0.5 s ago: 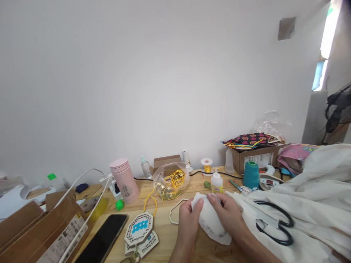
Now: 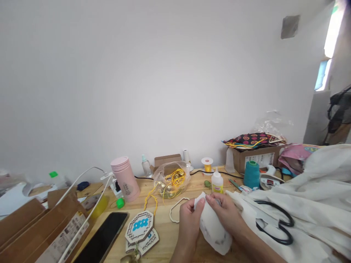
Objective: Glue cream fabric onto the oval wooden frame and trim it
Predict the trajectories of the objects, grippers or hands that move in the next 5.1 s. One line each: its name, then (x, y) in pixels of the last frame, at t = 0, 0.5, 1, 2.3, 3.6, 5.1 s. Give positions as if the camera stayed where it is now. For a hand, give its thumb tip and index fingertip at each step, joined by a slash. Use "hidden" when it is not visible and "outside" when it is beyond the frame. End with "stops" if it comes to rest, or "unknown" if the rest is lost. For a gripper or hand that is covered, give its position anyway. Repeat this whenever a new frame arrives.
oval frame covered in cream fabric: (213, 225) (205, 222) (206, 215) (206, 221) (204, 210) (207, 210)
left hand: (205, 198)/(207, 208) (202, 197)/(203, 202) (191, 191)/(202, 196) (201, 197)/(205, 204) (201, 197)/(203, 196) (200, 194)/(206, 198)

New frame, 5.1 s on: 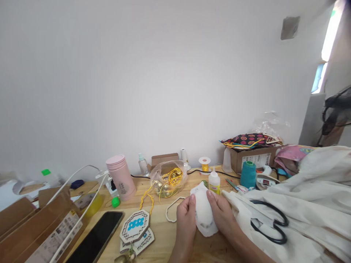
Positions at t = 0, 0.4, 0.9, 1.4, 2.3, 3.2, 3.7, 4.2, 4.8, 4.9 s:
oval frame covered in cream fabric: (204, 210) (206, 207) (201, 205) (202, 206) (202, 213) (203, 211) (204, 203) (198, 197) (203, 194) (204, 193)
left hand: (197, 194)/(203, 197) (201, 197)/(205, 207) (197, 194)/(202, 197) (197, 195)/(203, 196) (196, 194)/(198, 195) (196, 194)/(198, 192) (197, 195)/(200, 192) (195, 195)/(195, 190) (202, 200)/(201, 190) (199, 197)/(201, 190)
right hand: (207, 190)/(208, 204) (210, 188)/(212, 203) (205, 192)/(205, 205) (205, 194)/(206, 206) (202, 194)/(199, 203) (204, 191)/(204, 201) (205, 189)/(202, 197) (202, 195)/(209, 208) (207, 191)/(211, 203) (208, 190)/(211, 202)

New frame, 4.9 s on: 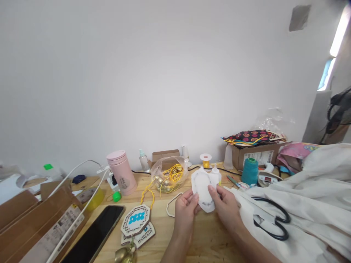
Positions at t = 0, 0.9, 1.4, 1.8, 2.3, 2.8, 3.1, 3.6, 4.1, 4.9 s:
oval frame covered in cream fabric: (205, 189) (199, 188) (197, 186) (198, 186) (202, 188) (201, 187) (203, 186) (202, 187) (201, 189) (211, 198)
left hand: (200, 192)/(202, 186) (197, 192)/(197, 189) (200, 195)/(196, 186) (200, 194)/(197, 185) (202, 196)/(201, 188) (196, 190)/(200, 188) (201, 194)/(202, 188) (206, 198)/(204, 188) (210, 202)/(207, 196) (218, 212)/(215, 206)
right hand: (209, 186)/(212, 198) (199, 197)/(198, 194) (202, 192)/(197, 191) (204, 189)/(198, 192) (204, 189)/(206, 199) (204, 188)/(207, 201) (207, 186)/(208, 198) (206, 188)/(206, 197) (206, 188)/(214, 200) (209, 187)/(211, 192)

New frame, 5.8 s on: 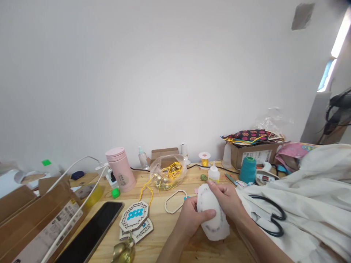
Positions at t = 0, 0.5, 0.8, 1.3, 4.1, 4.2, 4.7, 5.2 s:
oval frame covered in cream fabric: (212, 212) (197, 204) (193, 200) (197, 196) (175, 200) (177, 196) (179, 200) (182, 203)
large black scissors: (265, 214) (265, 214) (265, 214) (265, 214) (204, 202) (208, 197) (208, 201) (208, 205)
left hand: (216, 210)/(215, 205) (191, 186)/(195, 197) (187, 184)/(193, 188) (195, 187)/(193, 179) (177, 187)/(171, 185) (179, 184)/(173, 183) unknown
right hand: (208, 181)/(219, 199) (196, 202)/(198, 208) (194, 213)/(202, 218) (201, 205)/(199, 206) (197, 206)/(196, 209) (200, 200)/(201, 208) unknown

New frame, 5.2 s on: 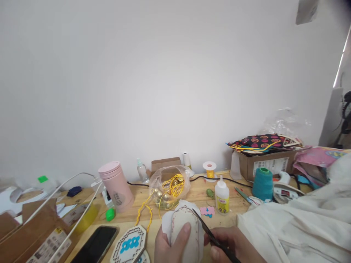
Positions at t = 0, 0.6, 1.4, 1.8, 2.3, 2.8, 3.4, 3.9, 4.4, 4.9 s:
left hand: (187, 220)/(179, 218) (181, 216)/(174, 214) (181, 215)/(177, 212) (181, 216)/(179, 213) (181, 216)/(178, 214) (182, 216)/(178, 213) stops
right hand: (210, 248)/(204, 251) outside/(221, 262) (205, 253)/(218, 262) (205, 250)/(220, 261) (212, 260)/(212, 258) (207, 256)/(216, 260) (207, 250)/(222, 258) (211, 252)/(222, 255) (220, 258)/(217, 252) (213, 251)/(220, 258)

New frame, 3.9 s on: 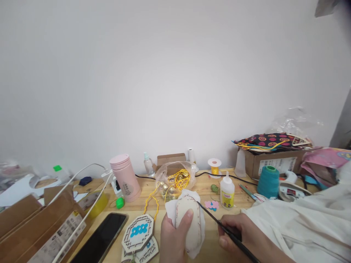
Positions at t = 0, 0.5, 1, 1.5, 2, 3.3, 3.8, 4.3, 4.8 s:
oval frame covered in cream fabric: (188, 224) (187, 224) (189, 225) (189, 224) (192, 227) (192, 227) (192, 228) (191, 227) (195, 230)
large black scissors: (229, 233) (230, 234) (230, 234) (230, 233) (238, 232) (237, 236) (236, 235) (235, 235) (233, 236)
left hand: (190, 207)/(186, 205) (189, 207)/(185, 206) (190, 207)/(185, 207) (190, 208)/(185, 206) (196, 212)/(190, 205) stops
right hand: (216, 240)/(226, 244) (225, 245)/(222, 240) (218, 239)/(224, 246) (218, 237)/(227, 247) (229, 241)/(237, 243) (226, 245)/(233, 249) (225, 244)/(239, 248) (231, 254)/(229, 242) (228, 250)/(226, 244)

